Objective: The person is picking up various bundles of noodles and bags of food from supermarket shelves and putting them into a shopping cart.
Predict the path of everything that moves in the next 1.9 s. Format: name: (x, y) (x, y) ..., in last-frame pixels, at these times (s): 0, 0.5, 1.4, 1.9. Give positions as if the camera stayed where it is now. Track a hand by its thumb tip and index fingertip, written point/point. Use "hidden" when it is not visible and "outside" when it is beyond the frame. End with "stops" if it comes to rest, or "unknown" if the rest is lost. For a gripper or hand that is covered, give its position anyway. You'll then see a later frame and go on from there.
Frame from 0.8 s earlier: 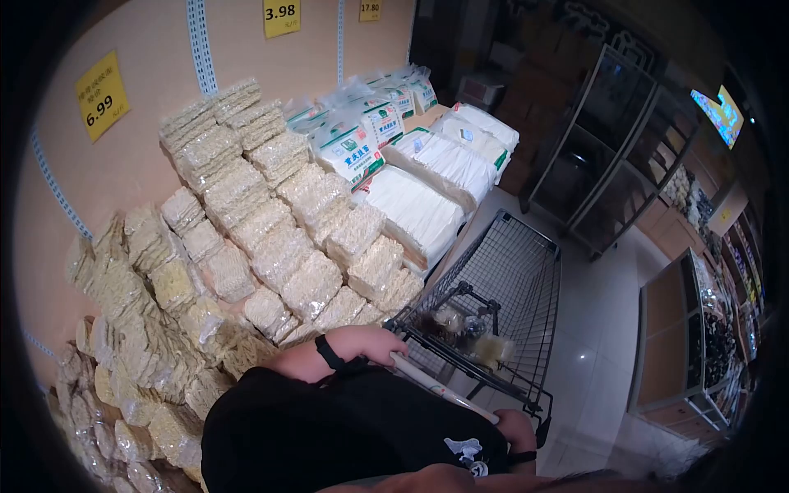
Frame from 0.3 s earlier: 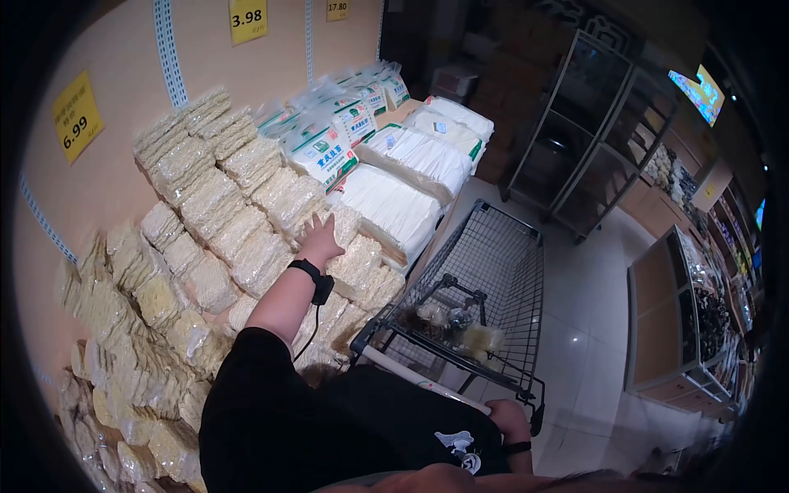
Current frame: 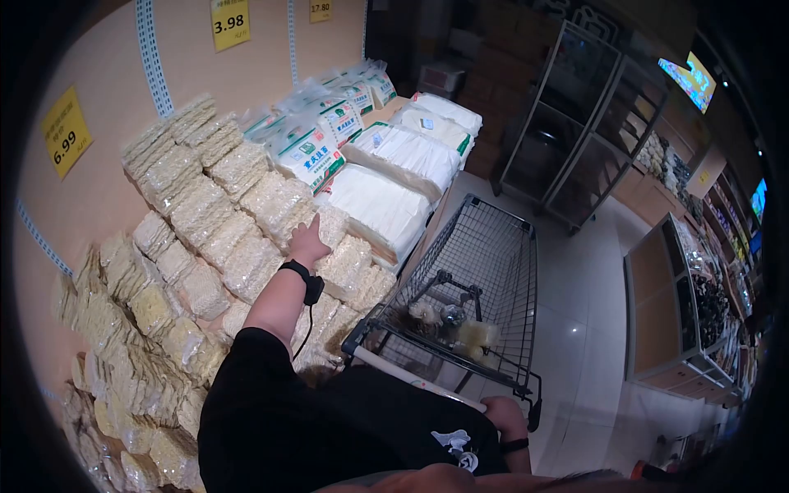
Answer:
plastic-wrapped pack of dried noodle blocks: (323, 227) (353, 238) (449, 328) (451, 315)
left hand: (328, 254)/(315, 216) (335, 251)/(336, 233) (418, 303)/(444, 324) (410, 294)/(433, 312)
right hand: (478, 416)/(483, 411) (474, 417)/(481, 406) (493, 315)/(478, 302) (490, 311)/(477, 307)

